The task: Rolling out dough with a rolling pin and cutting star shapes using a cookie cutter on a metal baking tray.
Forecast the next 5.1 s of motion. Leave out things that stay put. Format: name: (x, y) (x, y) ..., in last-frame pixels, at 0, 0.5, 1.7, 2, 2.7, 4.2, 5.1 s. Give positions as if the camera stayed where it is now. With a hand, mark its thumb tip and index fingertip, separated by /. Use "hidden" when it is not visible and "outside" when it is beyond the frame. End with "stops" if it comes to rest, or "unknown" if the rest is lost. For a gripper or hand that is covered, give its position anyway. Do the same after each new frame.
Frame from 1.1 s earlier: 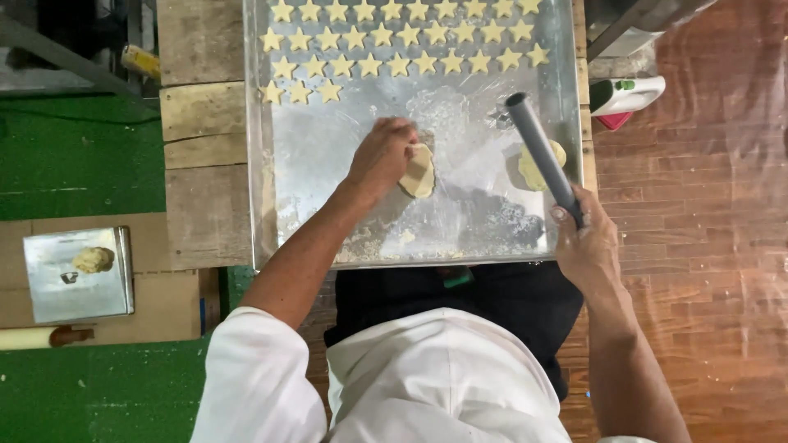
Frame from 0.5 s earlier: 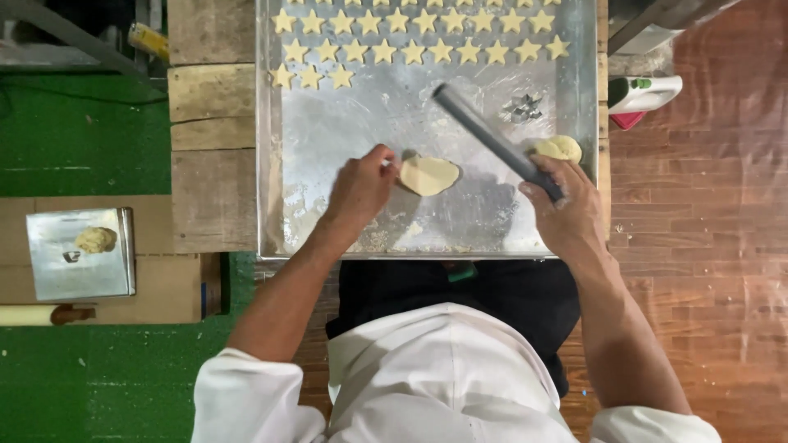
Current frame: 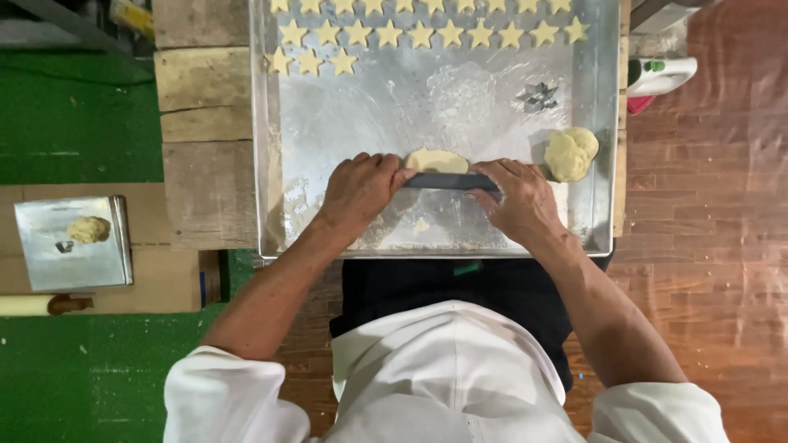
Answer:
gray rolling pin: (443, 181) (435, 177) (433, 162) (436, 172) (437, 185) (430, 147) (437, 176)
left hand: (412, 173)/(391, 175) (395, 153)/(401, 125) (398, 131)/(397, 87) (401, 151)/(396, 110) (409, 176)/(402, 142) (397, 93)/(390, 55) (410, 166)/(402, 129)
right hand: (472, 192)/(471, 169) (469, 159)/(472, 127) (469, 128)/(472, 91) (474, 153)/(471, 115) (469, 173)/(478, 140) (471, 96)/(474, 52) (468, 155)/(470, 117)

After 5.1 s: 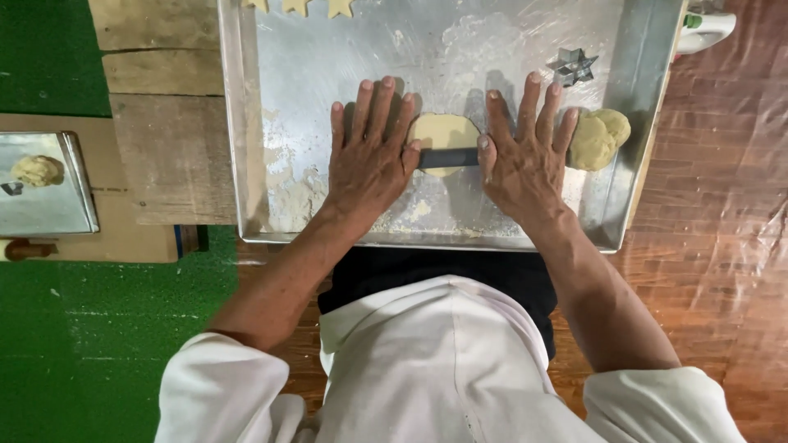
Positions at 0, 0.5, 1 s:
left hand: (417, 144)/(410, 97) (422, 173)/(410, 131) (412, 133)/(407, 85)
right hand: (485, 136)/(492, 89) (479, 168)/(492, 127) (485, 139)/(490, 97)

